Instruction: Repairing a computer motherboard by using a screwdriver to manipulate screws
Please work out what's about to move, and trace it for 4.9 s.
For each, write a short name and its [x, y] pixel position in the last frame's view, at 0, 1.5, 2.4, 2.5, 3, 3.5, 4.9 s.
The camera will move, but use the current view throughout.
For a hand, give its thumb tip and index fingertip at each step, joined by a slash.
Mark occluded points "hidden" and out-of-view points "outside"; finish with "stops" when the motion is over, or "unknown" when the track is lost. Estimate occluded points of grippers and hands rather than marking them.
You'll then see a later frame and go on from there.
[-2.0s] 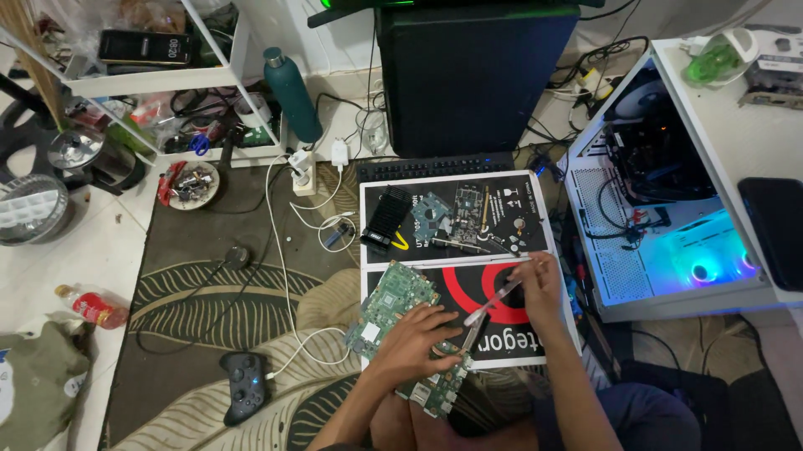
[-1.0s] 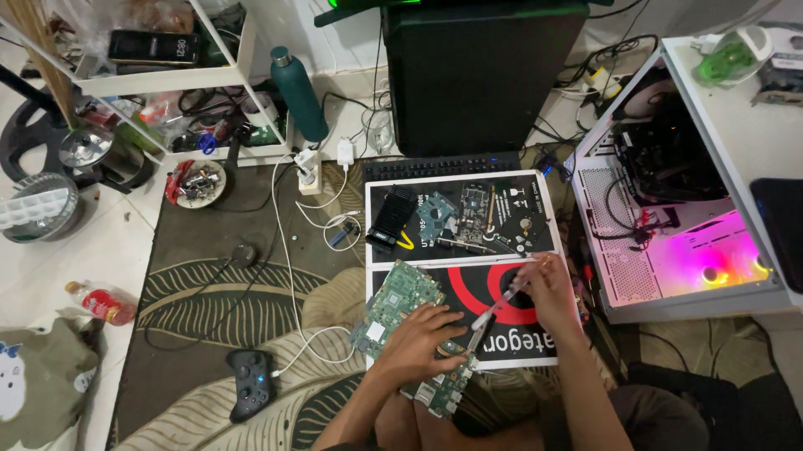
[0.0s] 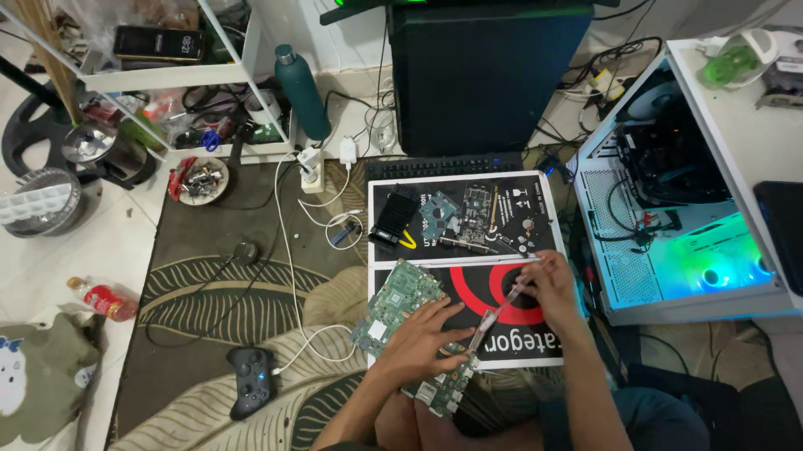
right hand: [535, 267]/[538, 255] [514, 270]/[515, 255] [528, 268]/[528, 256] [520, 272]/[520, 260] [527, 266]/[526, 254] [512, 278]/[512, 261] [527, 269]/[531, 255]

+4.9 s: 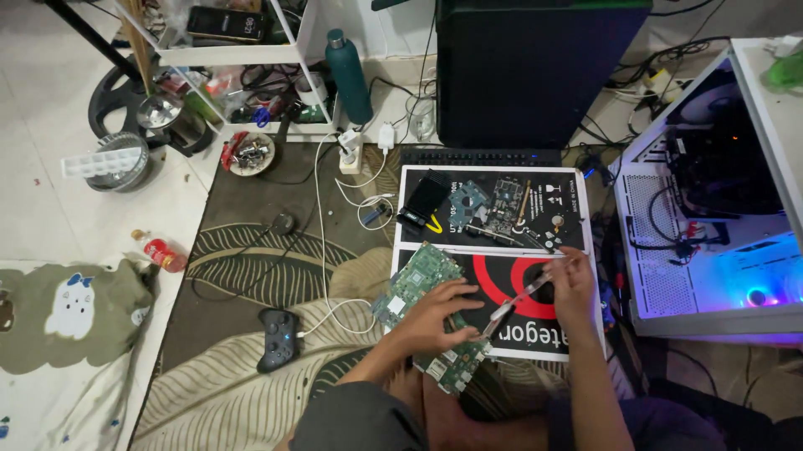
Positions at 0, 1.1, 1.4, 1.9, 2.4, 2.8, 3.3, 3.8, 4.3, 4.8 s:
green laptop motherboard: [432, 316] [465, 296] [465, 296] [465, 296] [465, 296] [465, 296] [456, 286] [467, 322] stops
clear pink toothbrush: [527, 291] [535, 273] [563, 279] [574, 267] [556, 277] [541, 271] [523, 274] [526, 297] [548, 321] [547, 310]
black smartphone with clock display: [226, 24] [226, 24] [220, 60] [229, 61] [249, 30] outside outside outside [225, 57] [238, 35]
left hand: [474, 332]/[481, 306] [208, 31]/outside [208, 44]/[205, 16] [226, 56]/[220, 61] [233, 34]/[233, 20] [336, 200]/[355, 174] [467, 320]/[481, 287] [336, 147]/[332, 131] [215, 44]/[189, 51] [230, 43]/[175, 41]
right hand: [557, 262]/[562, 248] [550, 255]/[553, 238] [572, 265]/[569, 249] [585, 248]/[583, 232] [573, 253]/[574, 237] [563, 248]/[564, 234] [557, 255]/[563, 248] [550, 273]/[559, 266] [568, 303]/[572, 288] [570, 295]/[576, 281]

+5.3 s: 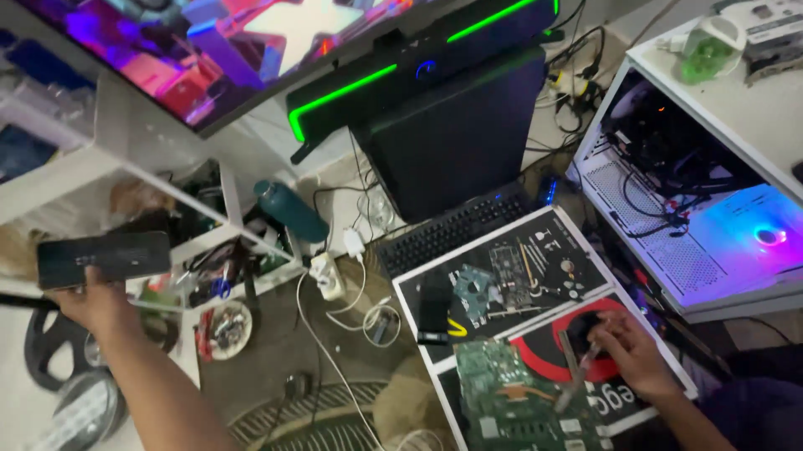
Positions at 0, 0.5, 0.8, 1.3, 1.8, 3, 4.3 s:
clear pink toothbrush: [583, 367] [589, 380] [600, 391] [601, 385] [597, 380] [625, 378] [651, 440]
black smartphone with clock display: [104, 259] outside outside outside outside stops
left hand: [92, 270]/[58, 262] outside outside outside outside outside/[587, 417] outside/[585, 424]
right hand: [602, 337]/[600, 317] [616, 348]/[617, 332] [623, 358]/[622, 343] [618, 353]/[616, 334] [618, 343]/[620, 328] [668, 345]/[678, 341] outside/[648, 434]

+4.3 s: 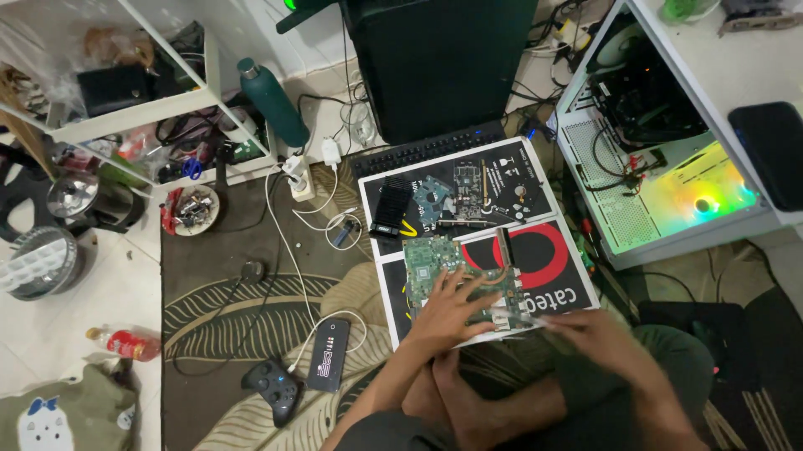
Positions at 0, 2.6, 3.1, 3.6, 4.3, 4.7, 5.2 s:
green laptop motherboard: [462, 289] [463, 287] [465, 288] [465, 285] [472, 292] [468, 310] [474, 319]
clear pink toothbrush: [552, 324] hidden hidden hidden [544, 295] [514, 302] [537, 308]
left hand: [494, 327]/[496, 296] [486, 311]/[485, 302] [488, 313]/[488, 306] [490, 318]/[486, 302] [483, 311]/[487, 307] [488, 328]/[485, 322] [481, 359]/[460, 298]

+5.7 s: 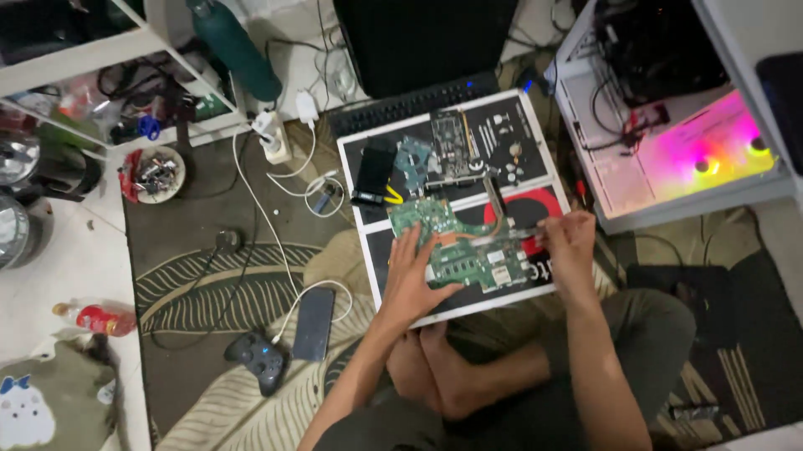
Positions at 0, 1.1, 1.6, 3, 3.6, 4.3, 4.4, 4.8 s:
clear pink toothbrush: [517, 234] [513, 235] [497, 244] [487, 240] [486, 237] [501, 223] [483, 237] [501, 221]
left hand: [462, 288]/[437, 234] [472, 286]/[457, 234] [474, 289]/[458, 235] [465, 278]/[447, 227] stops
right hand: [550, 220]/[569, 217] [549, 212]/[558, 212] [523, 222]/[542, 216] [515, 220]/[527, 215] [513, 219]/[522, 210] [533, 203]/[544, 197] [512, 216]/[523, 208] [533, 202]/[547, 193]

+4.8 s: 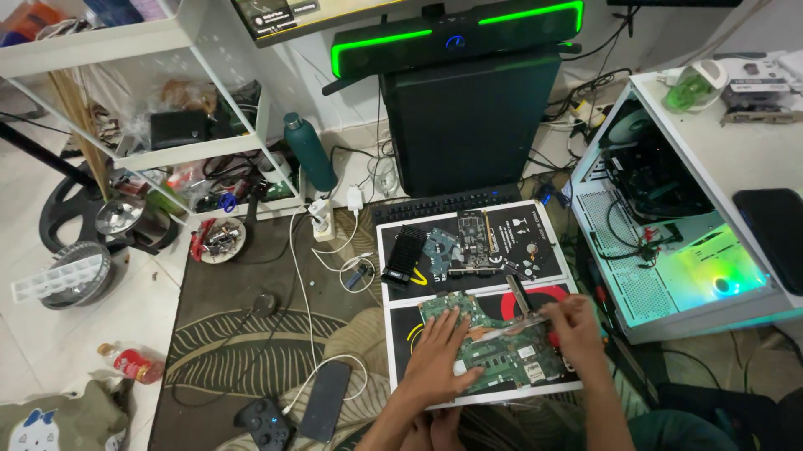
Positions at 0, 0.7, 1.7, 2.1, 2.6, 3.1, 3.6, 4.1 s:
clear pink toothbrush: [521, 324] [514, 331] [518, 328] [521, 329] [523, 325] [509, 334] [506, 337] [518, 324]
right hand: [551, 309]/[565, 303] [540, 317]/[551, 312] [545, 317]/[558, 310] [547, 313]/[559, 308] [548, 308]/[560, 308] [533, 317]/[542, 312] [532, 320]/[541, 312] [545, 310]/[557, 305]

